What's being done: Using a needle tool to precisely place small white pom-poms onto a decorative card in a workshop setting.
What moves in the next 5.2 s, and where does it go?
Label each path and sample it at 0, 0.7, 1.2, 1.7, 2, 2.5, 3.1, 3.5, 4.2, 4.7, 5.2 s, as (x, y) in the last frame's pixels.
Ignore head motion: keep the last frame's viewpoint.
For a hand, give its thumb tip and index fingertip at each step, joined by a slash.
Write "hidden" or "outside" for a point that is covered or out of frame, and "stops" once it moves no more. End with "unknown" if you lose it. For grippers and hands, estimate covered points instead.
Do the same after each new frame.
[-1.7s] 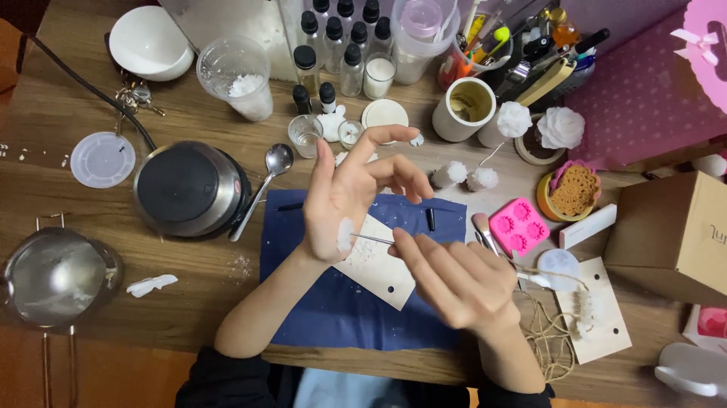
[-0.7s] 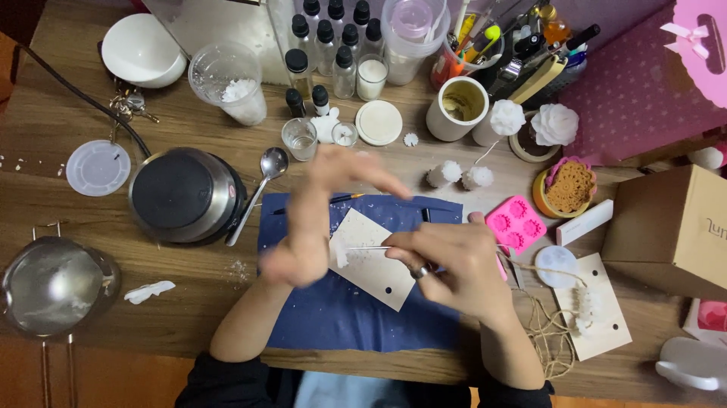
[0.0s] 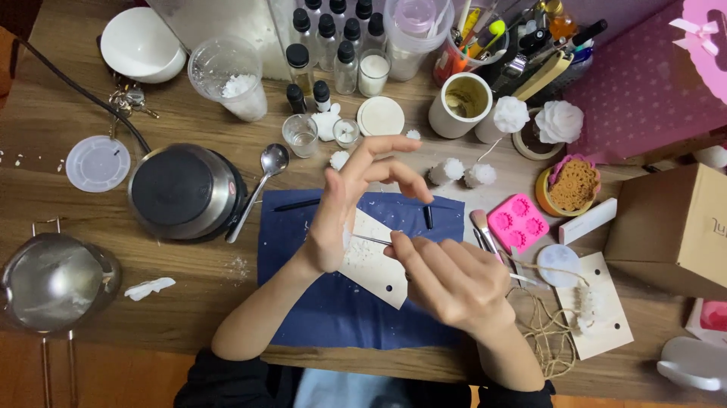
thin metal needle tool: (382, 241) (380, 249) (375, 252) (376, 257) (372, 251) (366, 251) (377, 264) (378, 263) (375, 246) (376, 260) (368, 257)
small white wax flower: (346, 235) (340, 253) (338, 245) (337, 250) (337, 253) (327, 248) hidden hidden (339, 238) (349, 264) (339, 262)
left hand: (326, 174)/(420, 152) (252, 297)/(396, 168) (306, 162)/(418, 145) (339, 309)/(445, 208) (267, 308)/(421, 217) (257, 163)/(381, 148) (341, 325)/(449, 212) (347, 361)/(460, 238) (316, 144)/(421, 152) (338, 240)/(443, 180) (289, 298)/(427, 188)
right hand: (395, 246)/(400, 238) (392, 253)/(390, 256) (389, 252)/(394, 243) (395, 260)/(394, 263) (388, 253)/(385, 257) (378, 255)/(383, 243) (393, 267)/(403, 274) (394, 261)/(393, 270) (385, 252)/(393, 239) (393, 262)/(395, 267) (381, 258)/(383, 266)

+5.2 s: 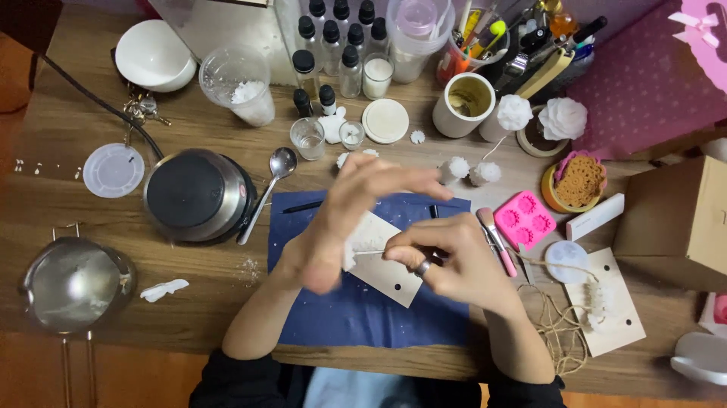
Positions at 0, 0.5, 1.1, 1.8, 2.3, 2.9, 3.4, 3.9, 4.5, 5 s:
thin metal needle tool: (376, 253) (384, 251) (385, 262) (382, 240) (384, 252) (380, 262) (382, 249) (386, 259) (387, 240) (385, 249)
small white wax flower: (349, 256) (350, 244) (357, 262) (346, 236) (352, 245) (352, 266) (348, 243) (356, 259) (353, 243) (352, 241)
left hand: (302, 286)/(432, 181) (299, 153)/(419, 152) (321, 265)/(442, 181) (282, 161)/(386, 134) (321, 182)/(419, 149) (388, 261)/(427, 222) (329, 149)/(414, 153) (344, 245)/(432, 179) (289, 197)/(388, 145) (349, 155)/(433, 154)
right hand: (389, 252)/(391, 261) (397, 253)/(401, 243) (408, 266)/(408, 272) (390, 245)/(397, 236) (396, 257)/(405, 250) (399, 259)/(401, 271) (393, 253)/(401, 238) (399, 263)/(406, 261) (402, 240)/(404, 241) (396, 252)/(405, 238)

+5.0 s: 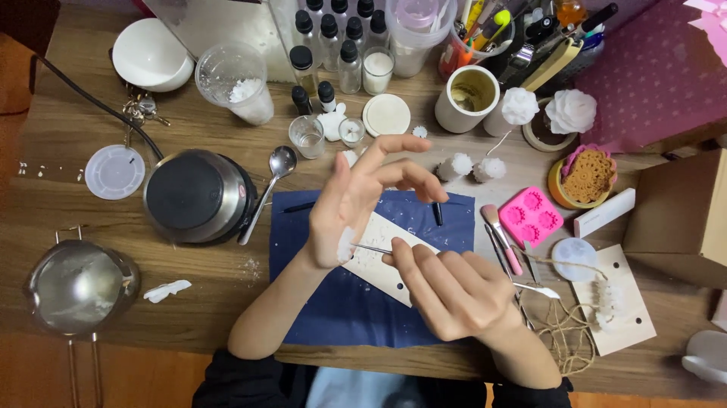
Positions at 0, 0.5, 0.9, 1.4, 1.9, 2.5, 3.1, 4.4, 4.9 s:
left hand: (340, 156)/(430, 153) (343, 278)/(442, 200) (323, 294)/(419, 185) (314, 154)/(403, 142) (354, 246)/(426, 166) (273, 158)/(368, 123) (338, 188)/(437, 158) (317, 191)/(432, 156) (381, 283)/(470, 214)
right hand: (393, 254)/(402, 239) (398, 264)/(406, 267) (389, 247)/(390, 258) (382, 252)/(392, 237) (391, 260)/(398, 258) (391, 243)/(392, 235) (384, 258)/(398, 247) (393, 248)/(396, 230) (401, 260)/(402, 269)

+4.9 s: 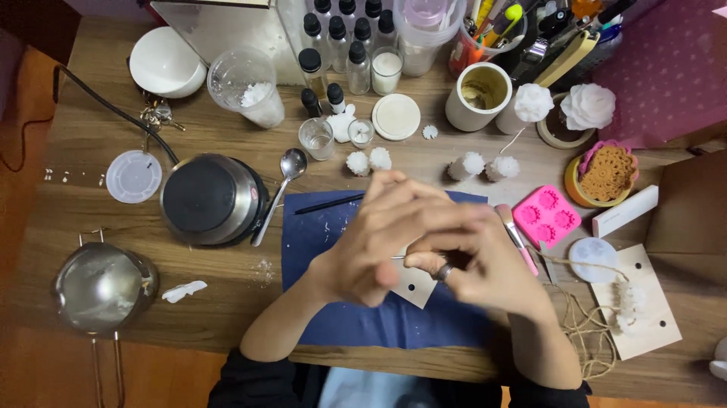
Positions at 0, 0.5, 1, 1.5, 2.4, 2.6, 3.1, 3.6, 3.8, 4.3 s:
thin metal needle tool: (399, 257) (391, 251) (389, 261) (530, 278) (385, 261) (383, 269) (384, 256) (386, 241) (382, 250) (387, 266)
small white wax flower: hidden (354, 250) (357, 258) hidden hidden (356, 274) (348, 255) (341, 236) (338, 240) (345, 254)
left hand: (388, 286)/(479, 214) (332, 158)/(442, 150) (324, 217)/(434, 159) (336, 375)/(479, 278) (330, 221)/(436, 161) (344, 317)/(447, 212) (376, 403)/(470, 285) (320, 134)/(395, 126) (321, 146)/(403, 139) (334, 179)/(421, 157)
right hand: (410, 261)/(411, 270) (403, 251)/(408, 239) (409, 266)/(412, 259) (435, 293)/(441, 285) (399, 265)/(406, 258) (402, 274)/(405, 267) (425, 286)/(402, 280) (427, 240)/(403, 230) (413, 256)/(397, 237) (410, 269)/(407, 253)

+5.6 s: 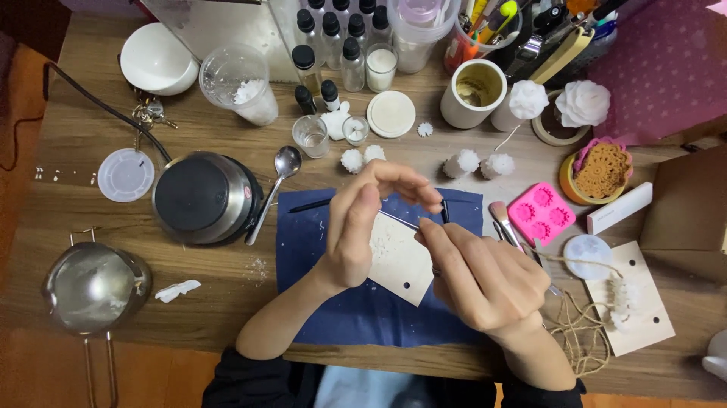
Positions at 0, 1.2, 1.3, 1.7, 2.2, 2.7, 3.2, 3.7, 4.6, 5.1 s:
thin metal needle tool: (409, 224) (449, 235) (448, 233) (453, 227) (451, 225) (452, 224) (451, 237) (458, 242) stops
small white wax flower: hidden (405, 240) (406, 240) (411, 235) (406, 227) (406, 224) (403, 223) (410, 236) (413, 235) (413, 241)
left hand: (368, 185)/(427, 184) (413, 255)/(426, 219) (411, 251)/(426, 221) (411, 239)/(428, 217) (408, 238)/(423, 212) (408, 235)/(422, 208) (405, 235)/(418, 218) (414, 253)/(426, 224) (422, 252)/(422, 230) (424, 259)/(425, 227)
right hand: (458, 244)/(428, 223) (473, 229)/(454, 230) (470, 230)/(452, 235) (467, 220)/(463, 220) (473, 217)/(466, 222) (464, 221)/(468, 219) (470, 229)/(484, 253) (473, 247)/(475, 227) (473, 241)/(477, 233) (466, 247)/(477, 239)

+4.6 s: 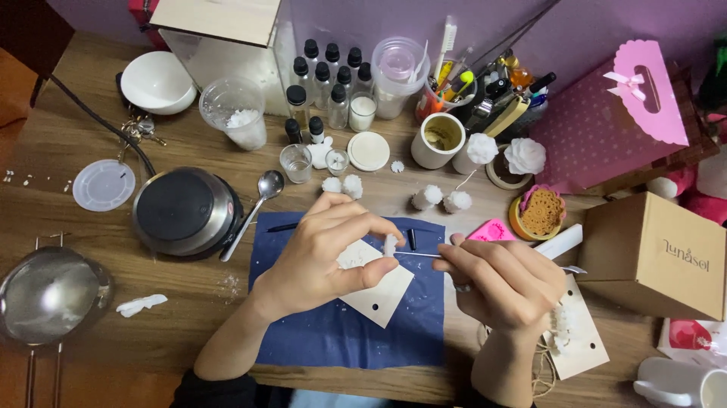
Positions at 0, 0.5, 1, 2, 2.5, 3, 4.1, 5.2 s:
thin metal needle tool: (429, 255) (427, 255) (429, 254) (415, 253) (430, 253) (433, 252) (433, 259) (453, 263)
small white wax flower: (390, 246) (390, 250) (393, 254) (378, 250) (394, 252) (397, 256) (395, 261) (373, 232)
left hand: (397, 260)/(397, 243) (398, 267)/(400, 238) (400, 267)/(402, 238) (375, 231)/(389, 249) (388, 254)/(418, 243) (393, 276)/(423, 247) (417, 284)/(407, 253) (367, 239)/(396, 229)
right hand: (439, 252)/(442, 247) (433, 258)/(442, 253) (445, 258)/(440, 251) (422, 257)/(432, 253) (434, 254)/(447, 246) (438, 246)/(439, 251) (444, 254)/(445, 257) (472, 270)/(477, 258)

